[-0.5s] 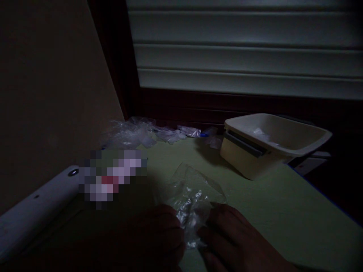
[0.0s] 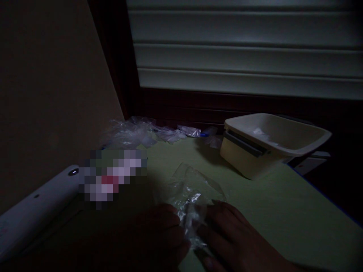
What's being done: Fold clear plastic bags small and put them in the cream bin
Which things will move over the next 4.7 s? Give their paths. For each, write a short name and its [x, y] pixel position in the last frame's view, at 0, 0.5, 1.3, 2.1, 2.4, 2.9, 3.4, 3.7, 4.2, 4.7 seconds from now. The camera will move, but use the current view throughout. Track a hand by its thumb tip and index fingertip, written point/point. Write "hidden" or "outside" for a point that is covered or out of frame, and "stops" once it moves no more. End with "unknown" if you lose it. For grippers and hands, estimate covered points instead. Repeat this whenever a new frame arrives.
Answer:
clear plastic bag: [192, 207] [193, 207] [195, 207] [194, 206] [195, 206] [194, 206] [196, 205] [195, 203] [191, 198] [183, 196]
left hand: [186, 261]/[187, 250] [188, 266]/[178, 252] [185, 240]/[184, 229] unknown
right hand: [201, 255]/[191, 227] [213, 260]/[191, 246] [207, 264]/[188, 255] [208, 262]/[189, 253] [208, 268]/[189, 255] [207, 266]/[188, 250] [206, 263]/[189, 250] [206, 259]/[189, 245] [207, 271]/[196, 235] [215, 220]/[201, 206]

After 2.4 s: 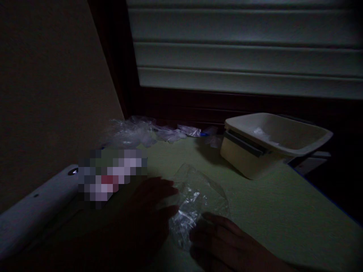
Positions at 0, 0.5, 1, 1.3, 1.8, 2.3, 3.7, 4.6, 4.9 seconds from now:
clear plastic bag: [195, 206] [194, 206] [196, 206] [195, 203] [191, 198] [183, 196] [186, 212] stops
right hand: [208, 269]/[189, 256] [207, 267]/[188, 250] [206, 264]/[189, 250] [206, 260]/[189, 245] [207, 271]/[195, 236] [215, 220]/[201, 206] [207, 259]/[192, 245] [211, 259]/[194, 250] [208, 261]/[195, 252]

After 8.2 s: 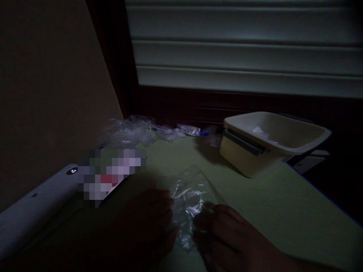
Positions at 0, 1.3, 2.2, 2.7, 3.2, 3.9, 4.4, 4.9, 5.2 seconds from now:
clear plastic bag: [190, 207] [187, 208] [185, 218] [185, 223] [186, 226] [194, 230] [196, 233] [194, 232] [192, 232]
left hand: [177, 231]/[173, 227] [185, 253]/[180, 229] [181, 232]/[173, 223] [183, 237]/[173, 228] [184, 244]/[170, 236] [163, 197]/[168, 177] [164, 196]/[167, 176] [163, 192]/[167, 197] [162, 192]/[166, 196]
right hand: [203, 245]/[195, 244] [205, 246]/[193, 227] [204, 248]/[193, 228] [204, 252]/[195, 233] [205, 253]/[198, 236] [210, 197]/[209, 176] [213, 193]/[215, 200] [211, 195]/[210, 182] [212, 192]/[208, 192]

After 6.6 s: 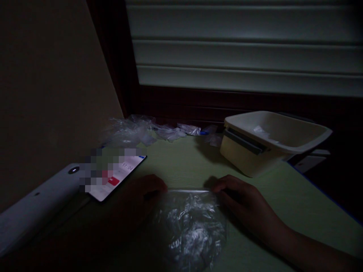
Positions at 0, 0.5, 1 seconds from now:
left hand: [160, 192]/[166, 197] [152, 198]/[169, 199] [150, 202]/[169, 200]
right hand: [217, 190]/[213, 197] [224, 198]/[210, 201] [216, 206]/[202, 186]

